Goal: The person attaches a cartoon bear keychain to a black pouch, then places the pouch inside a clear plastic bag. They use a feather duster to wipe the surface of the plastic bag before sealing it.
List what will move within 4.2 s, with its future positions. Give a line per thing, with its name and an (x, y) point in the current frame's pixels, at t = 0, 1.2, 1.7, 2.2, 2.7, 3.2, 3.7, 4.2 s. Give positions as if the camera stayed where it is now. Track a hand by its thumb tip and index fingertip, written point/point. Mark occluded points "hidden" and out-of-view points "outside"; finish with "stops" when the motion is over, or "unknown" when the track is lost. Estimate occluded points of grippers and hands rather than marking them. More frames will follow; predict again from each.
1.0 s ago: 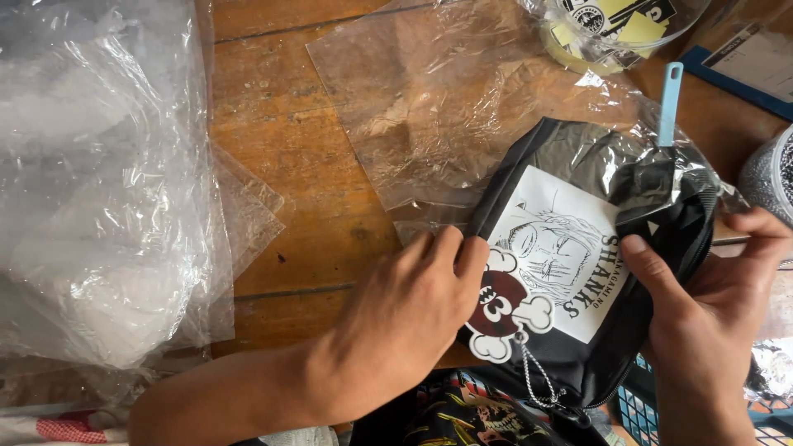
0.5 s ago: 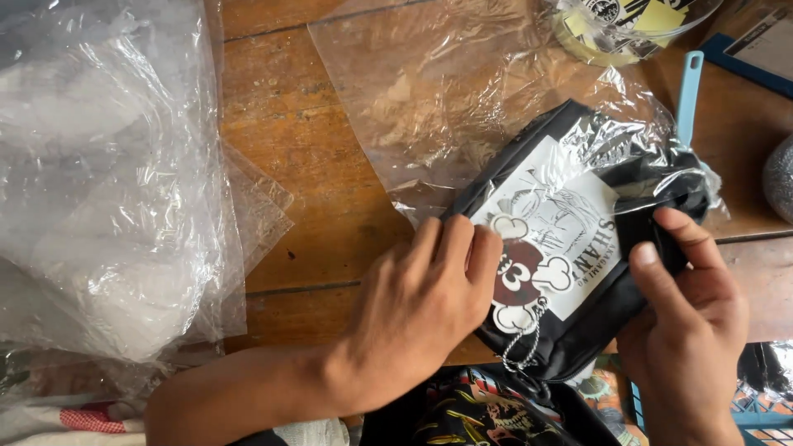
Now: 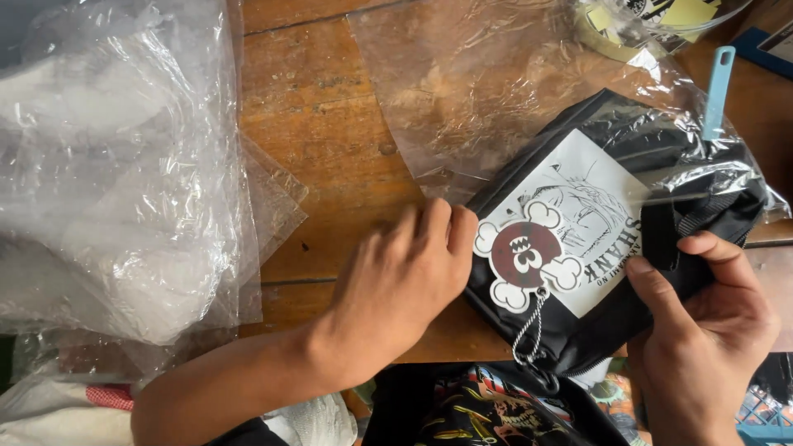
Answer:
black pouch with cartoon keychain: (610, 233) (595, 202) (547, 199) (538, 176) (541, 155) (525, 150) (498, 129) (485, 102)
clear plastic bag: (545, 105) (532, 122) (494, 117) (501, 111) (525, 139) (507, 122) (490, 111) (477, 100)
left hand: (430, 217)/(448, 240) (488, 303)/(496, 294) (515, 245)/(518, 233) (539, 242)/(534, 228) (474, 240)/(462, 245) (495, 191)/(513, 194) (475, 244)/(426, 170) (410, 249)/(407, 211)
right hand: (637, 256)/(685, 249) (634, 229)/(672, 228) (544, 301)/(570, 225) (561, 264)/(542, 249) (536, 221)/(517, 228) (503, 228)/(506, 215) (490, 206)/(467, 174) (489, 188)/(427, 155)

